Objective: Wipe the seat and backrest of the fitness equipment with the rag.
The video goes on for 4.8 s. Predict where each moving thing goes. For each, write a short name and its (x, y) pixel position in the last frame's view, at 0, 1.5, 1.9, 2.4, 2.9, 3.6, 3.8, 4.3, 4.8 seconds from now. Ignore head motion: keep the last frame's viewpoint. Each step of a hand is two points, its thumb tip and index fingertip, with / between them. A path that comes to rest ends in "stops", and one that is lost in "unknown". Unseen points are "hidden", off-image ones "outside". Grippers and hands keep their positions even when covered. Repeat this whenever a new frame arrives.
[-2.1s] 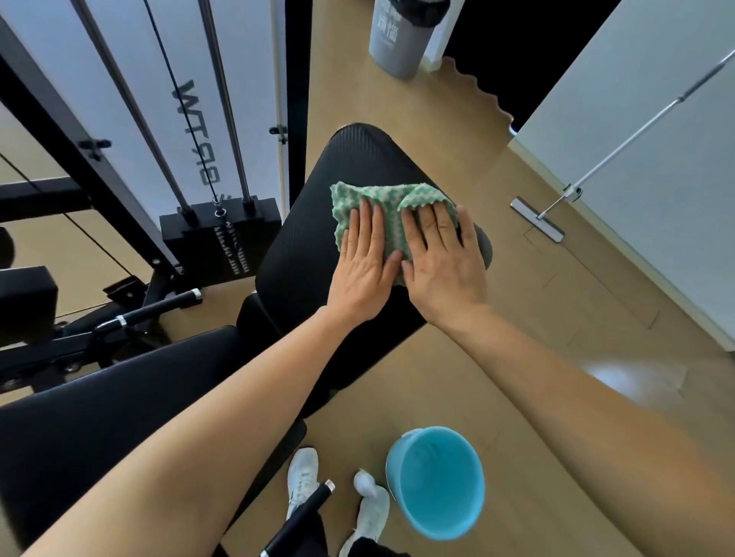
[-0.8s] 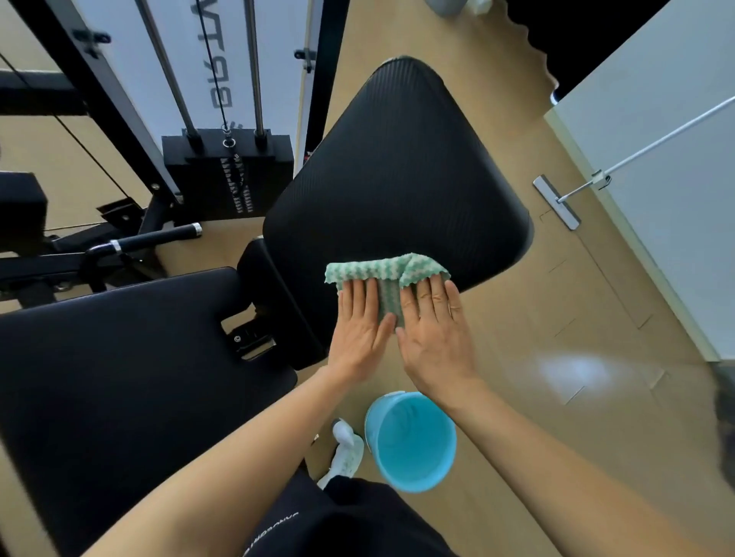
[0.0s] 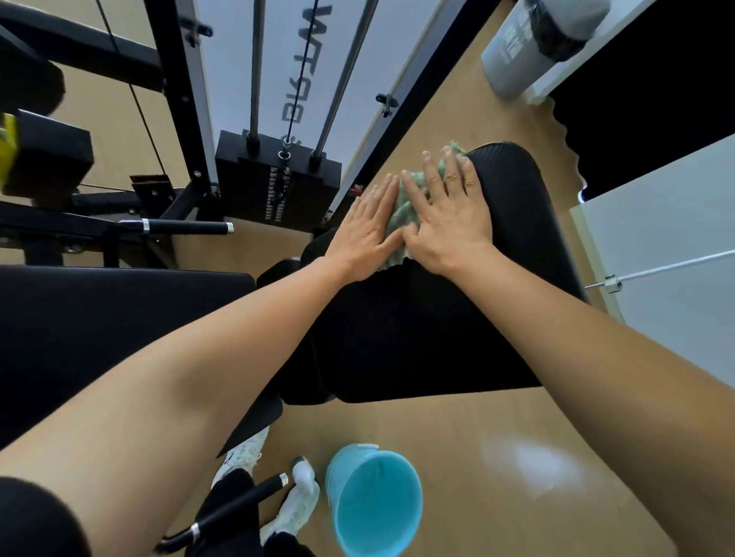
green striped rag: (408, 204) (335, 253) (345, 336) (359, 370) (312, 313) (288, 292) (294, 344) (282, 302) (289, 356)
left hand: (410, 227)/(395, 180) (337, 266)/(314, 236) (354, 378)/(325, 344) (375, 391)/(348, 354) (319, 319)/(297, 305) (306, 301)/(275, 279) (311, 357)/(297, 324) (301, 295)/(282, 274) (316, 362)/(296, 331)
right hand: (404, 213)/(409, 159) (335, 264)/(335, 219) (346, 376)/(343, 330) (379, 445)/(380, 424) (365, 388)/(360, 350) (323, 371)/(321, 324) (323, 370)/(321, 323) (325, 368)/(319, 326) (320, 372)/(316, 330)

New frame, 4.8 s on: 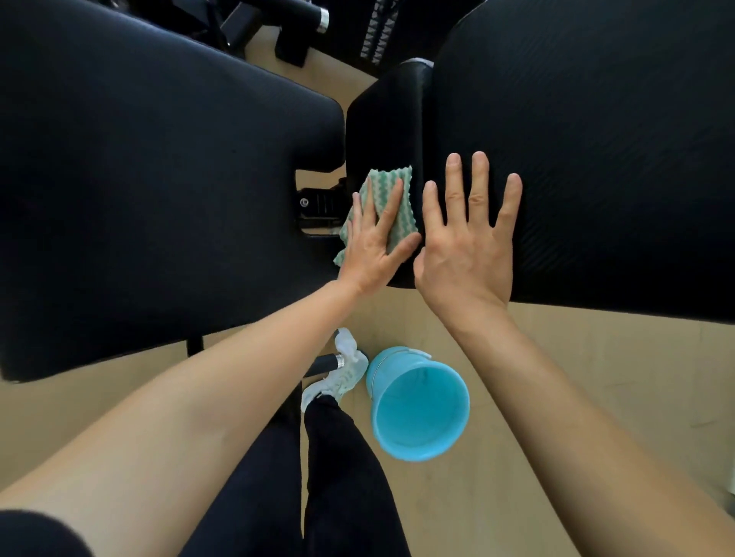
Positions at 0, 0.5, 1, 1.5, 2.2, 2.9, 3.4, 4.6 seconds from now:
green striped rag: (381, 214) (369, 248) (378, 186) (366, 124) (405, 101) (364, 138) (364, 201) (378, 248)
left hand: (419, 229)/(396, 182) (360, 244)/(387, 224) (376, 242)/(366, 215) (364, 152)/(353, 134) (390, 91)/(389, 68) (366, 169)/(346, 158) (370, 211)/(350, 205) (381, 255)/(355, 237)
right hand: (427, 241)/(438, 176) (382, 300)/(378, 253) (391, 197)/(403, 176) (364, 154)/(359, 97) (405, 98)/(424, 75) (361, 181)/(346, 138) (366, 246)/(357, 193) (372, 271)/(362, 272)

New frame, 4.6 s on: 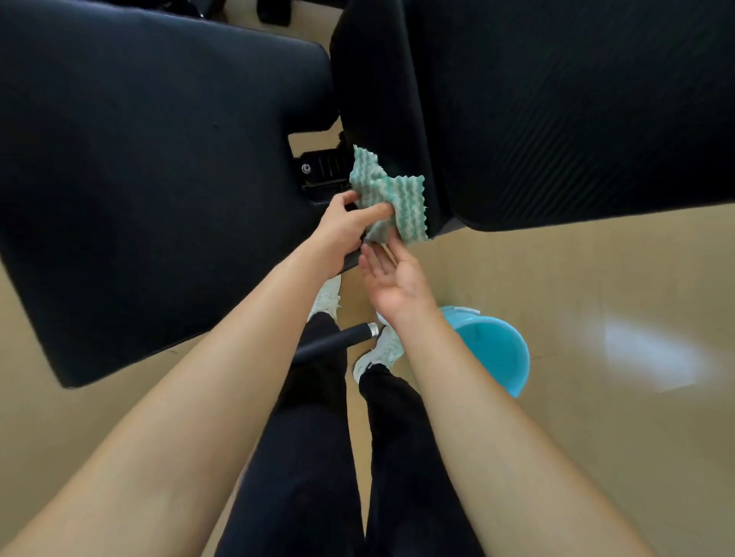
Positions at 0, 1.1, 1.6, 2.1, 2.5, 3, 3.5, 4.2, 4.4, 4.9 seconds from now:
green striped rag: (388, 200) (441, 225) (427, 213) (497, 232) outside outside outside hidden hidden outside
left hand: (392, 206)/(364, 194) (442, 234)/(431, 214) (439, 179)/(407, 180) (478, 206)/(478, 217) outside outside outside unknown
right hand: (384, 226)/(374, 230) (454, 226)/(454, 214) (447, 219)/(449, 206) (535, 245)/(521, 228) outside outside unknown

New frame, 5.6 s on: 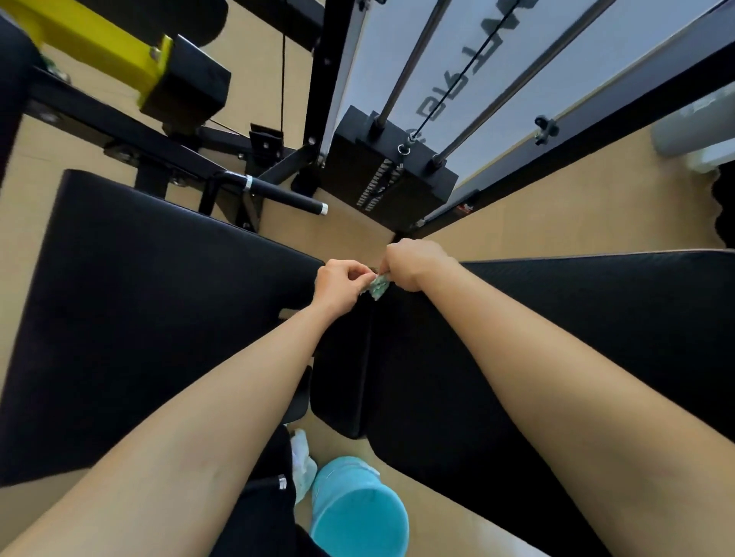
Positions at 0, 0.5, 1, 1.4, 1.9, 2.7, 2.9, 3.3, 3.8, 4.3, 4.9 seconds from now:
green striped rag: (379, 285) (362, 310) (310, 444) outside outside (213, 501) (200, 503) (241, 491) (254, 490) (255, 491) (223, 495)
left hand: (373, 275)/(373, 277) (342, 313)/(343, 314) (278, 424)/(282, 427) outside/(238, 553) outside (188, 494)/(174, 505) (191, 500)/(180, 487) (234, 500)/(226, 479) (238, 500)/(242, 481) (246, 496)/(257, 480) (203, 501)/(219, 483)
right hand: (395, 272)/(384, 267) (368, 314)/(363, 309) (321, 471)/(315, 434) outside outside (271, 492)/(276, 492) (206, 519)/(218, 491) (256, 499)/(253, 480) (269, 502)/(266, 501) (262, 483)/(252, 481) (207, 502)/(200, 499)

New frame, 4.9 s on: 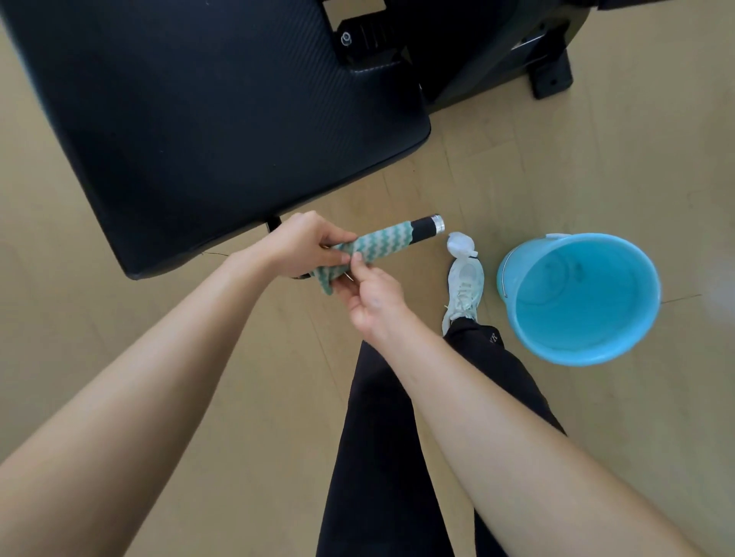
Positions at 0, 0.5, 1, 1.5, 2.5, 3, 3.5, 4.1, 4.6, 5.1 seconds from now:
green striped rag: (365, 247) (450, 218) (356, 244) (370, 273) (270, 137) (284, 128) (361, 110) (244, 108) (281, 54) outside
left hand: (345, 257)/(357, 240) (423, 230)/(436, 211) (332, 258)/(345, 247) (367, 281)/(354, 292) (223, 162)/(214, 149) (299, 158)/(279, 115) (360, 140)/(358, 95) (255, 143)/(222, 99) (289, 90)/(268, 44) outside
right hand: (350, 257)/(341, 256) (438, 226)/(432, 224) (353, 265)/(341, 265) (379, 256)/(408, 261) (306, 53)/(320, 39) (306, 150)/(301, 99) (377, 150)/(395, 103) (270, 150)/(264, 97) (300, 80)/(297, 35) outside

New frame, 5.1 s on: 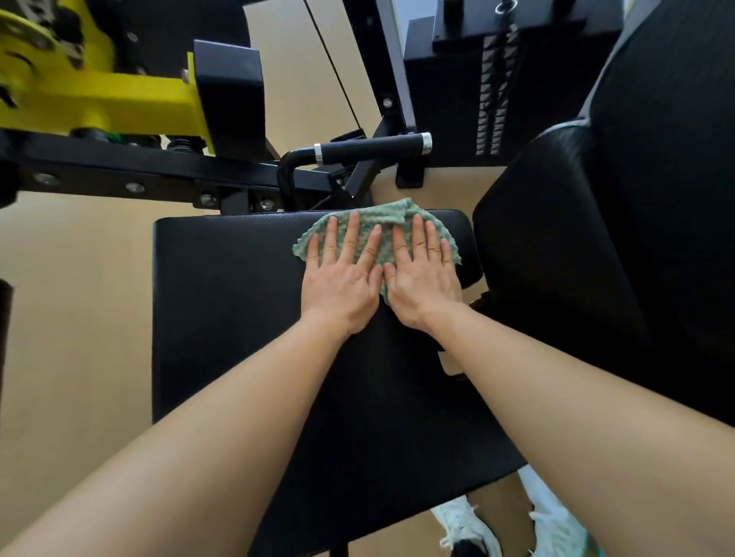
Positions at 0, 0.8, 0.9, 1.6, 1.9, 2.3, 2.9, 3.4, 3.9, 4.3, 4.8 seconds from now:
green striped rag: (379, 239) (320, 227) (324, 234) (360, 445) (363, 474) (285, 365) (350, 389) (307, 470) (340, 473) (309, 342) (291, 325)
left hand: (380, 259)/(371, 218) (318, 237)/(300, 201) (323, 247)/(303, 210) (360, 497)/(332, 448) (293, 546)/(278, 495) outside/(204, 528) outside/(209, 527) outside/(215, 524) (283, 550)/(215, 521) (275, 544)/(213, 522) (309, 487)/(218, 481)
right hand: (388, 259)/(403, 220) (327, 253)/(325, 215) (336, 269)/(333, 230) (382, 507)/(373, 443) outside/(307, 483) (258, 419)/(244, 372) (343, 430)/(322, 386) (296, 526)/(268, 480) (319, 549)/(295, 494) (288, 407)/(273, 351) (284, 382)/(257, 339)

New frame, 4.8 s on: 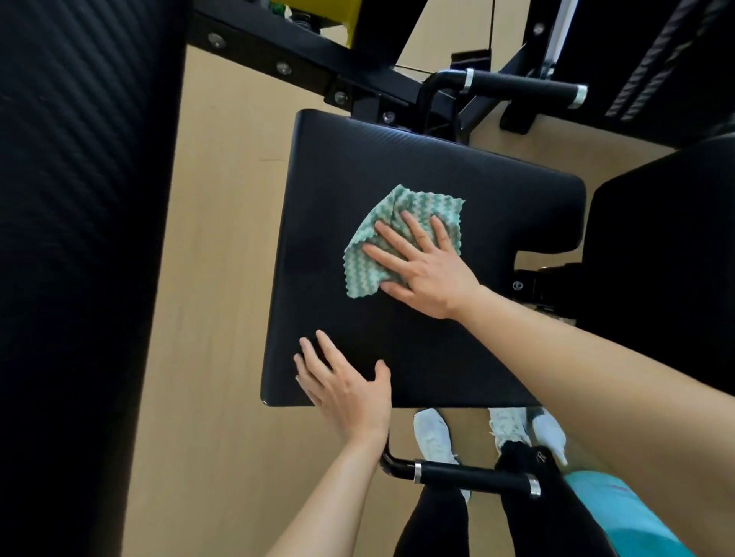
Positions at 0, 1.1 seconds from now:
green striped rag: (401, 239) (371, 157)
left hand: (379, 362)/(317, 336) (418, 161)/(394, 122)
right hand: (383, 281)/(369, 241) (442, 236)/(481, 184)

